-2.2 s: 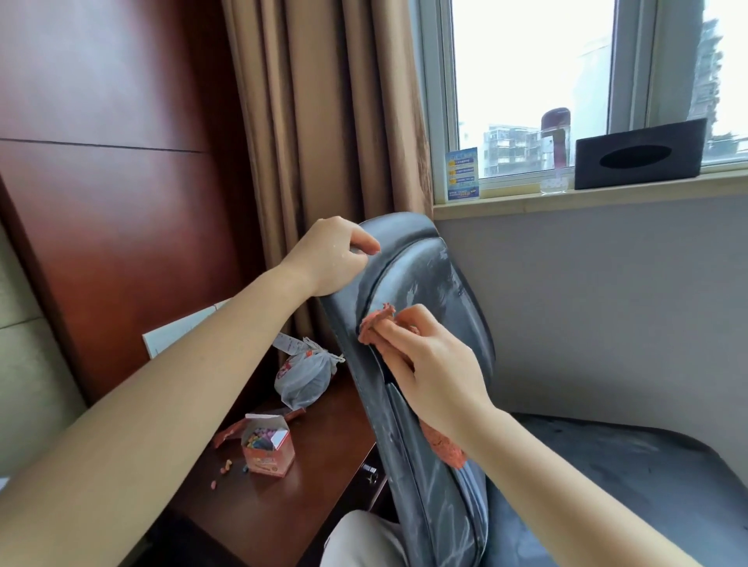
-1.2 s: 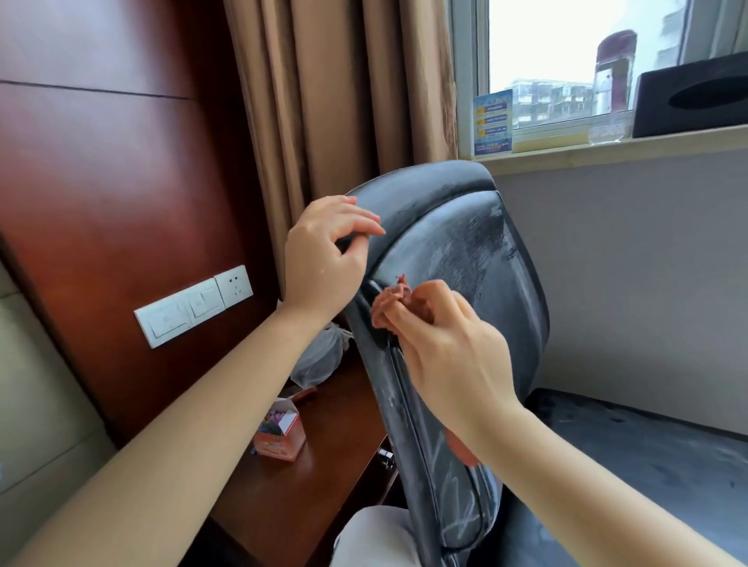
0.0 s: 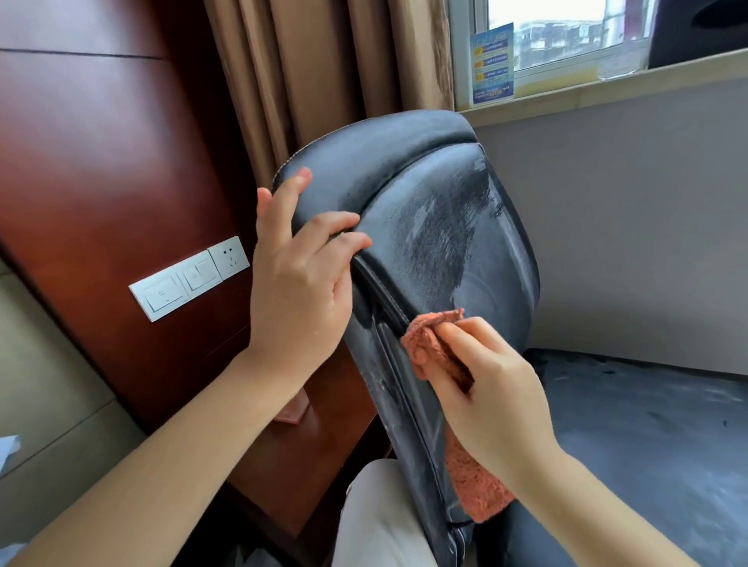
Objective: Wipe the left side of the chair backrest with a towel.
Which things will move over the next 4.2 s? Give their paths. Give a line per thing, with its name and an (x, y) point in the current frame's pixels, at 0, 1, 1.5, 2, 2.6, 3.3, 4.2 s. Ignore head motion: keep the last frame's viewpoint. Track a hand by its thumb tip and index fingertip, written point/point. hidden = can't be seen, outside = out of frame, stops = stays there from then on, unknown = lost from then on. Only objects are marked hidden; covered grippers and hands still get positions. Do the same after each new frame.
orange towel: (456, 409) (403, 333) (403, 333) (414, 346) (420, 373) (419, 347) (417, 366)
left hand: (331, 237)/(354, 237) (330, 257)/(354, 264) (333, 262)/(357, 267) (338, 293)/(369, 291) (360, 315)/(374, 285) (356, 332)/(374, 287) (359, 344)/(364, 291)
right hand: (424, 340)/(424, 349) (391, 330)/(382, 316) (395, 335)/(385, 325) (399, 354)/(387, 340) (410, 385)/(404, 366) (414, 355)/(406, 339) (415, 379)/(403, 359)

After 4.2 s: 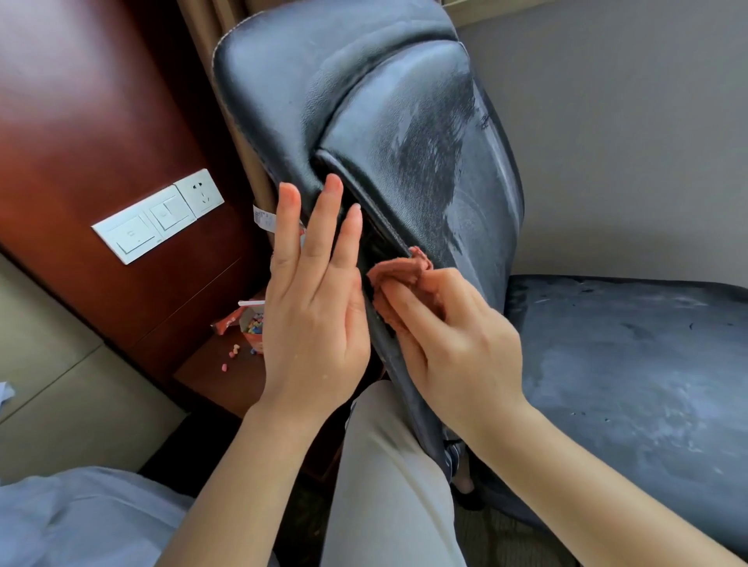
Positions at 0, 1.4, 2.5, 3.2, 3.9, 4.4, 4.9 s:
orange towel: (403, 278) (436, 289) (437, 305) (424, 355) (421, 340) (409, 334) (407, 289)
left hand: (340, 257)/(342, 198) (365, 279)/(364, 219) (369, 273)/(351, 229) (360, 288)/(359, 241) (360, 291)/(355, 243) (345, 292)/(346, 241) (348, 292)/(347, 241)
right hand: (401, 291)/(387, 272) (438, 277)/(443, 277) (440, 302)/(439, 292) (416, 344)/(420, 350) (396, 324)/(412, 323) (387, 321)/(396, 312) (394, 269)/(393, 265)

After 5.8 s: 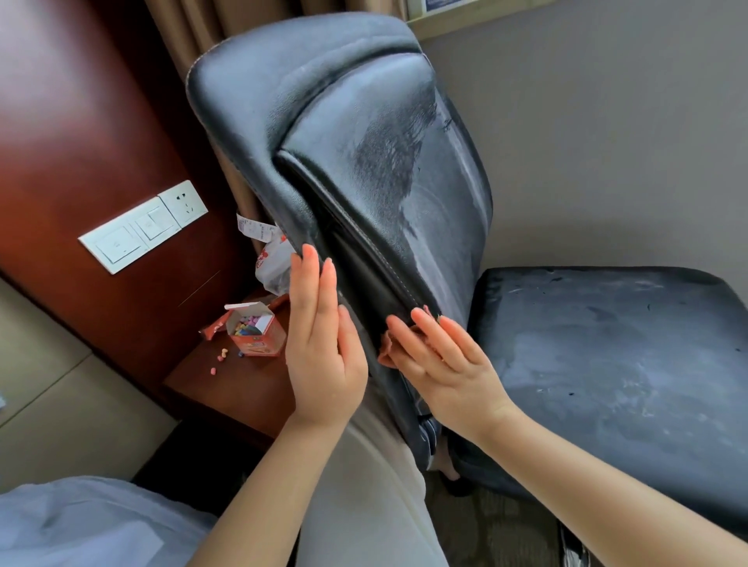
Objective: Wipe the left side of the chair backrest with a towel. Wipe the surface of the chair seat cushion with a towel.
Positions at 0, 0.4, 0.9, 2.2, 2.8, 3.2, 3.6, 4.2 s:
orange towel: (392, 345) (468, 381) (517, 369) (602, 371) (632, 313) (616, 380) (613, 395) (602, 385)
left hand: (333, 301)/(316, 256) (400, 341)/(421, 308) (500, 353)/(506, 326) (517, 364)/(529, 373) (547, 261)/(555, 262) (523, 390)/(537, 395) (536, 375)/(549, 370) (530, 339)/(537, 339)
right hand: (405, 348)/(392, 327) (469, 323)/(453, 296) (514, 323)/(497, 297) (682, 307)/(662, 305) (742, 248)/(732, 240) outside/(734, 397) (736, 406)/(715, 404) (689, 354)/(681, 347)

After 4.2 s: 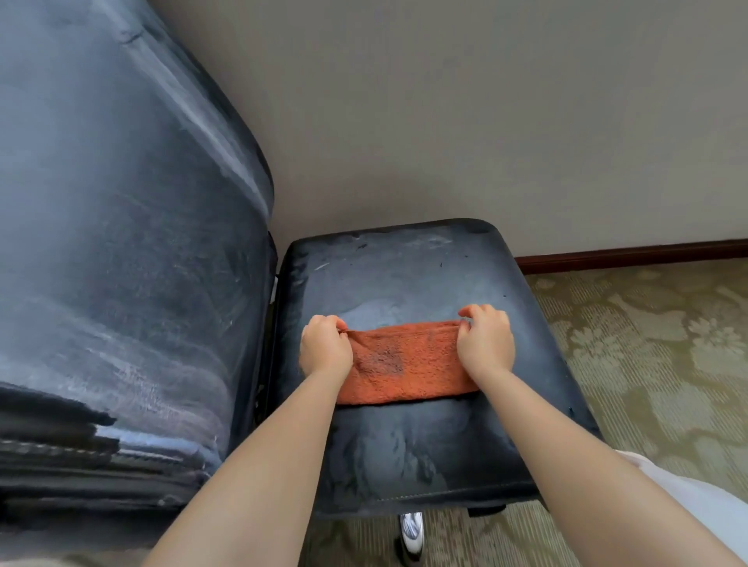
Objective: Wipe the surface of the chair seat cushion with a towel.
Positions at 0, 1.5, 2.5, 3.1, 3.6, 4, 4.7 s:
orange towel: (404, 364) (409, 382) (400, 378) (388, 376) (389, 389) (390, 343) (404, 375)
left hand: (334, 328)/(342, 325) (350, 421)/(353, 417) (367, 387)/(352, 368) (355, 354)/(361, 356) (357, 372)/(362, 356) (351, 360)/(361, 344) (378, 352)/(367, 340)
right hand: (470, 317)/(465, 307) (471, 380)/(465, 394) (402, 348)/(396, 344) (404, 334)/(409, 304) (421, 376)/(411, 344) (428, 367)/(421, 358) (442, 363)/(441, 361)

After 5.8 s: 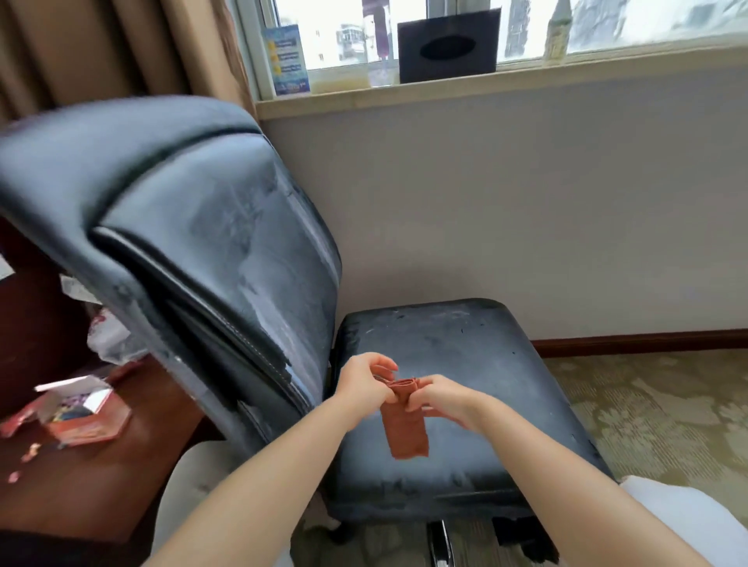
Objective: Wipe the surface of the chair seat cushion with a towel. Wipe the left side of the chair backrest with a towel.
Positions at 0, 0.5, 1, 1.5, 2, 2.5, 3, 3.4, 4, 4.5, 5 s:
orange towel: (404, 419) (383, 382) (315, 360) (255, 336) (238, 322) (246, 333) (262, 357) (271, 361) (297, 391) (215, 367) (224, 386)
left hand: (391, 400)/(398, 371) (299, 337)/(330, 330) (210, 276)/(212, 295) (187, 257)/(198, 274) (196, 248)/(199, 261) (202, 265)/(210, 267) (213, 311)/(232, 288) (217, 313)/(233, 288) (216, 313)/(232, 290) (190, 311)/(215, 278) (176, 309)/(209, 279)
right hand: (407, 411)/(394, 405) (374, 355)/(364, 355) (295, 330)/(300, 333) (243, 328)/(237, 309) (242, 326)/(227, 299) (250, 339)/(241, 312) (264, 359)/(257, 337) (267, 365)/(268, 350) (291, 392)/(288, 384) (213, 356)/(219, 347) (224, 367)/(229, 363)

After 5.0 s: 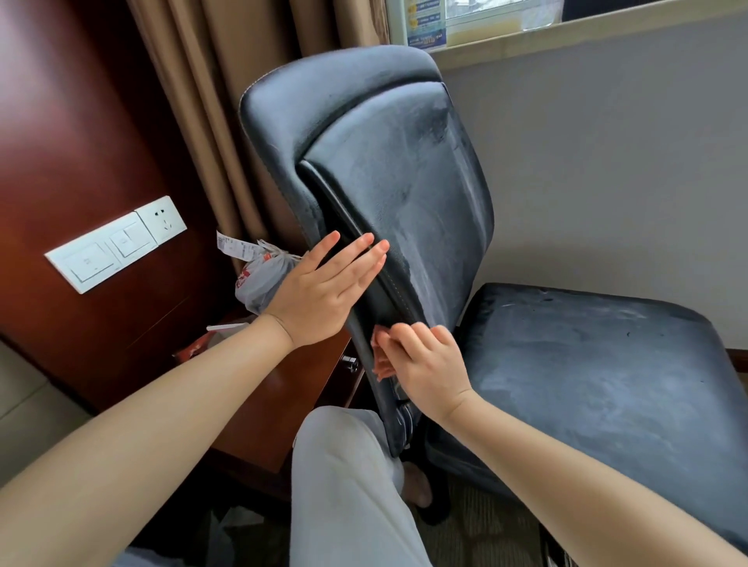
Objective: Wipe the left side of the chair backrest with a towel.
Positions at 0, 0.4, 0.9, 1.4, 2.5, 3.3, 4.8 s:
orange towel: (383, 353) (383, 365) (380, 358) (377, 354) (395, 390) (399, 408) (389, 385)
left hand: (348, 272)/(380, 243) (336, 279)/(353, 244) (323, 282)/(324, 237) (326, 300)/(326, 254) (348, 383)/(357, 329) (354, 392)/(365, 333) (354, 398)/(363, 335)
right hand: (386, 335)/(385, 330) (396, 359)/(389, 349) (388, 355)/(383, 336) (383, 345)/(381, 328) (407, 378)/(396, 365) (407, 400)/(402, 387) (402, 368)/(396, 362)

